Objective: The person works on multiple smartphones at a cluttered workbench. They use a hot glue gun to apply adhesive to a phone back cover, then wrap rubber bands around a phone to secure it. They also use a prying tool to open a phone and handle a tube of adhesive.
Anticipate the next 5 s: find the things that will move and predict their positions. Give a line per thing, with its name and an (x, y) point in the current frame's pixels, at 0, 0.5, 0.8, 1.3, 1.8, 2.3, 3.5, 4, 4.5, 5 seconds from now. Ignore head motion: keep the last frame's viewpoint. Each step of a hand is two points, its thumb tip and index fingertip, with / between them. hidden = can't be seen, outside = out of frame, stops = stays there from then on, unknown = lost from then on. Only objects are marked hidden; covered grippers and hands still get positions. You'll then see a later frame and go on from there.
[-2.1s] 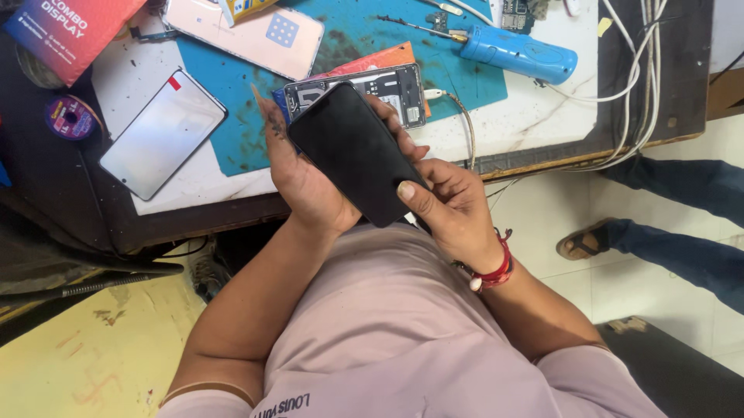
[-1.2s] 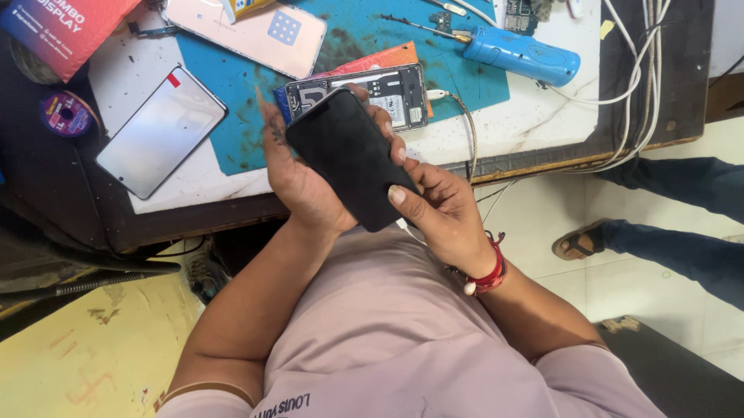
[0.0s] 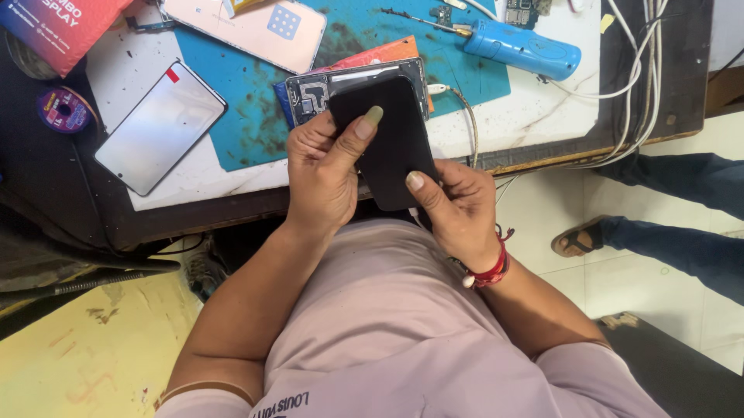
black smartphone with exposed copper coil: (387, 143) (384, 149) (384, 149) (394, 119) (309, 119) (316, 124) (388, 102) (388, 109) (388, 107) (408, 119)
white charging cable: (416, 216) hidden hidden hidden (379, 185) (377, 196) (450, 206) (448, 206) (451, 208) (438, 220)
left hand: (368, 123)/(373, 106) (357, 114)/(361, 94) (354, 118)/(358, 101) (386, 120)/(388, 118) (296, 110)/(346, 81) (261, 128)/(350, 95) (384, 138)/(388, 143) (388, 148)/(393, 135) (376, 144)/(391, 131) (390, 154)/(406, 137)
right hand: (415, 181)/(405, 171) (409, 181)/(401, 172) (405, 185)/(404, 180) (417, 175)/(411, 159) (389, 197)/(378, 202) (382, 202)/(378, 208) (490, 172)/(454, 149) (452, 180)/(436, 177) (455, 176)/(433, 164) (432, 178)/(420, 162)

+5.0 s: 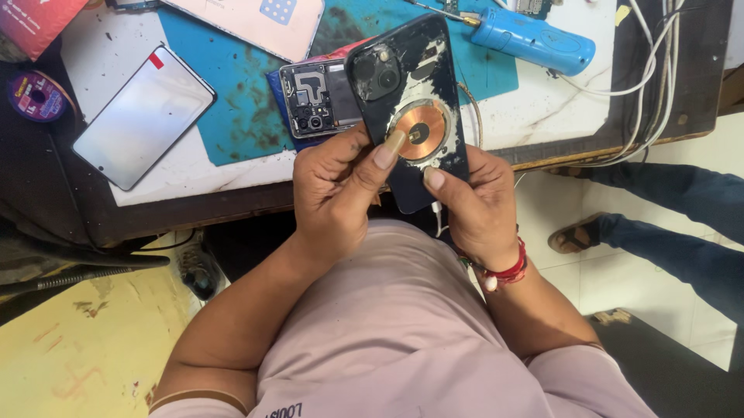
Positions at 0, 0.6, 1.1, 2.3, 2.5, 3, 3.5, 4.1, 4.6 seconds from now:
black smartphone with exposed copper coil: (409, 114) (413, 129) (409, 151) (421, 183) (425, 185) (437, 155) (432, 119) (433, 102) (318, 127)
white charging cable: (438, 221) (434, 227) (422, 237) (428, 243) (425, 242) (428, 230) (434, 220) (436, 214) (402, 165)
left hand: (389, 151)/(407, 133) (396, 152)/(400, 162) (396, 151)/(404, 152) (412, 169)/(415, 163) (420, 169)/(417, 168) (427, 170)/(438, 159) (424, 169)/(429, 154) (423, 168)/(428, 166) (331, 103)/(333, 58)
right hand: (432, 175)/(420, 158) (449, 161)/(428, 166) (440, 161)/(425, 159) (446, 161)/(438, 163) (451, 163)/(444, 166) (450, 160)/(433, 154) (448, 167)/(441, 156) (442, 175)/(436, 164) (375, 199)/(400, 151)

